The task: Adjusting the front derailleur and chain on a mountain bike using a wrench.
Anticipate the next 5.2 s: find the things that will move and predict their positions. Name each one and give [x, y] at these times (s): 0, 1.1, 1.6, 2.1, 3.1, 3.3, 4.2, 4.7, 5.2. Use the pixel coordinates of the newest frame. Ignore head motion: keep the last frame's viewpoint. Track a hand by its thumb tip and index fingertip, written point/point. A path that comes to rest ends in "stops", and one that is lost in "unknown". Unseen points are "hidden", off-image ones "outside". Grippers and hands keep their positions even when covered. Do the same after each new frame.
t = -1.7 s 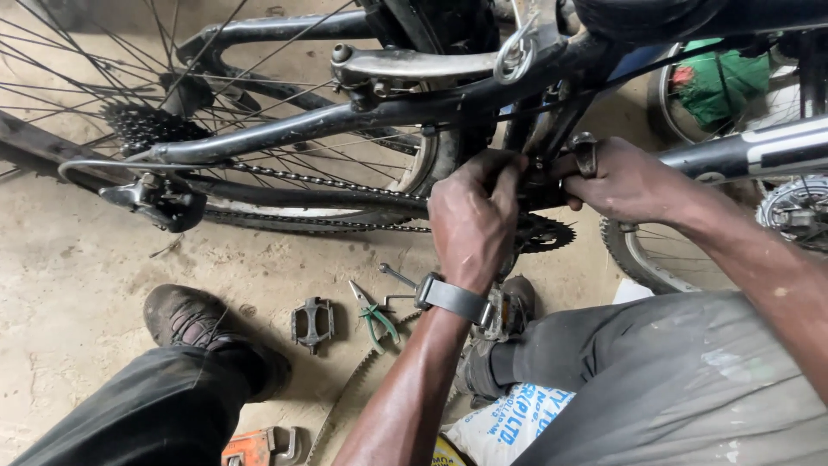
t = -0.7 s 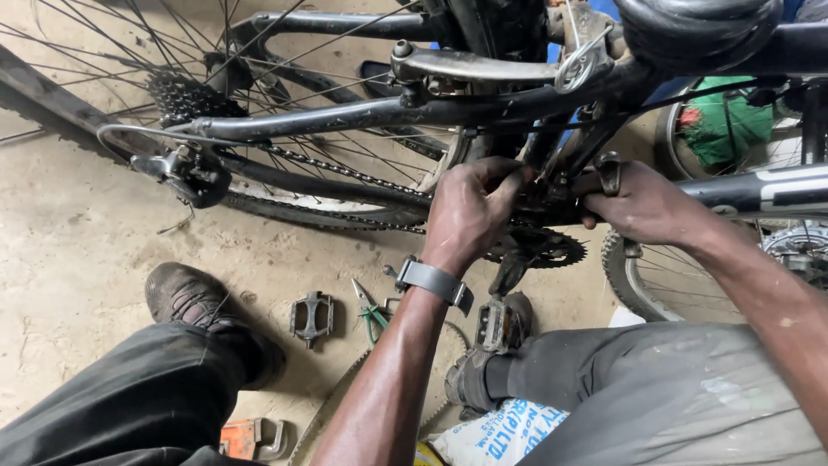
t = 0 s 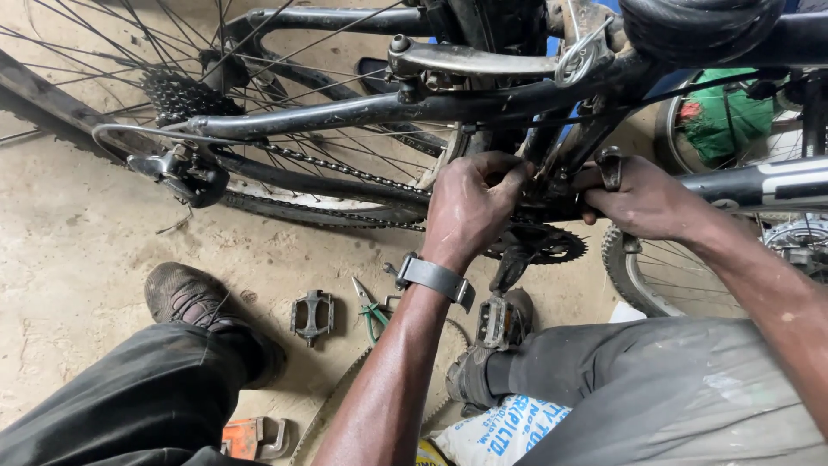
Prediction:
double-ended metal socket wrench: [620, 205] [636, 197] [661, 201] [630, 223] [645, 242] [660, 240] [611, 226] [628, 227] [619, 225]
left hand: [528, 166]/[527, 168] [530, 170]/[533, 162] [532, 184]/[531, 180] [582, 219]/[559, 157] [616, 208]/[595, 176] [606, 212]/[587, 182] [584, 193]/[558, 184] [595, 189]/[555, 185] [591, 190]/[558, 187]
right hand: [591, 193]/[586, 218] [606, 185]/[583, 195] [626, 169]/[598, 150] [603, 173]/[577, 154] [637, 205]/[600, 179] [647, 197]/[612, 187] [580, 190]/[565, 219] [592, 196]/[591, 232] [591, 186]/[570, 215]

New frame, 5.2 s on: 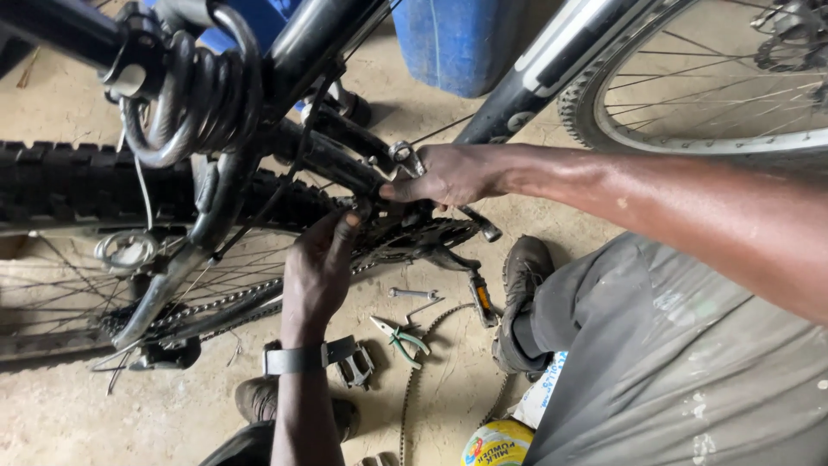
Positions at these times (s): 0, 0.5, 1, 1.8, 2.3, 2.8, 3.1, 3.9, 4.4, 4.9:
double-ended metal socket wrench: [448, 195] [435, 198] [433, 201] [409, 201] [382, 226] [369, 225] [389, 218] [398, 225] [388, 231] [380, 240]
left hand: [356, 213]/[361, 210] [356, 213]/[361, 218] [354, 216]/[361, 224] [364, 237]/[352, 218] [359, 255]/[346, 219] [360, 248]/[356, 219] [355, 247]/[351, 239] [317, 248]/[326, 234] [307, 256]/[314, 238] [325, 254]/[326, 241]
right hand: [379, 193]/[401, 215] [353, 202]/[392, 225] [345, 209]/[385, 214] [350, 212]/[387, 227] [310, 231]/[377, 244] [310, 243]/[372, 244] [335, 232]/[387, 231] [343, 226]/[382, 227] [335, 232]/[386, 234] [322, 242]/[359, 230]

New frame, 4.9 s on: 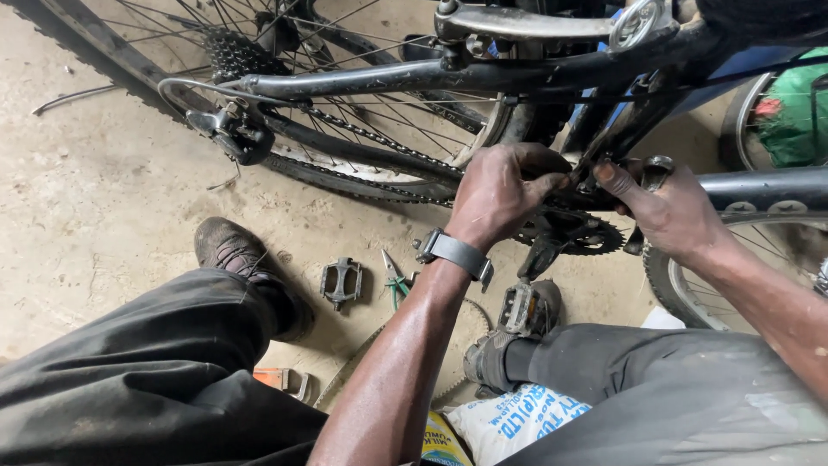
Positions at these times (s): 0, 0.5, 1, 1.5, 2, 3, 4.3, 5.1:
double-ended metal socket wrench: [646, 207] [649, 206] [653, 208] [660, 201] [655, 208] [659, 214] [655, 188] [637, 241]
left hand: [567, 178]/[565, 168] [560, 180]/[563, 167] [560, 183]/[565, 170] [561, 190]/[564, 179] [561, 194]/[561, 182] [568, 189]/[565, 180] [580, 194]/[567, 193] [359, 110]/[357, 98]
right hand: [595, 167]/[598, 182] [597, 169]/[636, 204] [599, 175]/[661, 204] [599, 173]/[627, 208] [600, 173]/[622, 207] [602, 172]/[643, 213] [614, 166]/[627, 224] [575, 245]/[595, 279]

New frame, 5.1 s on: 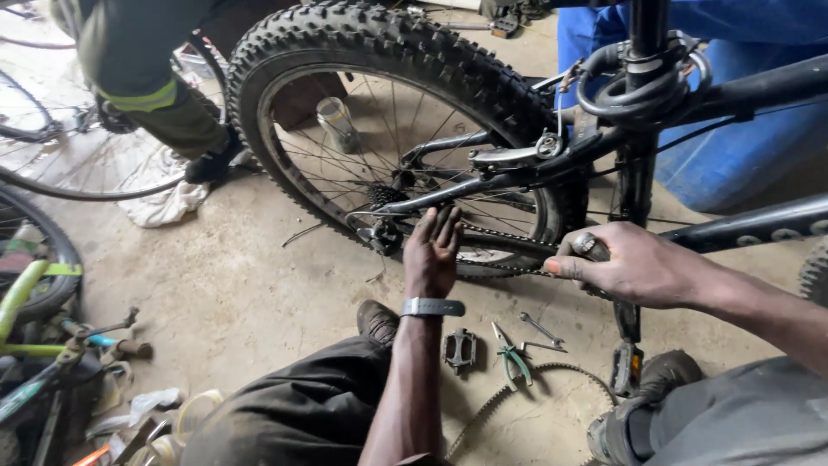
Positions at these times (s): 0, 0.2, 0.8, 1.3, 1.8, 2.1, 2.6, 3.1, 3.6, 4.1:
double-ended metal socket wrench: [591, 259] [599, 262] [594, 279] [462, 299] [390, 257] [384, 258] [393, 255] [430, 285] stops
left hand: [434, 214]/[436, 209] [437, 210]/[435, 212] [428, 215]/[430, 214] [367, 240]/[364, 234] [367, 235]/[361, 204] [356, 223]/[359, 209] [356, 222]/[362, 206] [353, 217]/[337, 214] [383, 226]/[372, 226] [384, 229]/[368, 227]
right hand: [546, 265]/[576, 289] [555, 266]/[593, 287] [530, 247]/[527, 266] [441, 302]/[449, 309] [378, 257]/[384, 272] [375, 254]/[380, 274] [388, 261]/[387, 267] [420, 283]/[422, 290] stops

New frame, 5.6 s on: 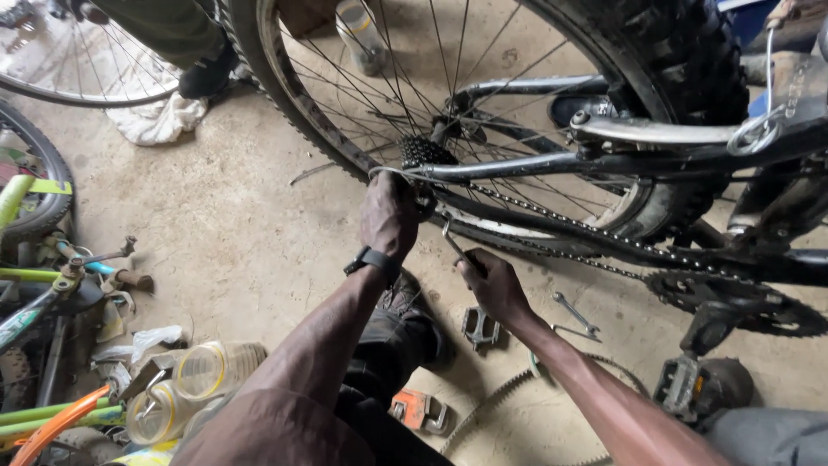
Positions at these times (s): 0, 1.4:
double-ended metal socket wrench: [468, 260] [445, 258]
right hand: [460, 266]/[461, 281] [435, 268]/[441, 287]

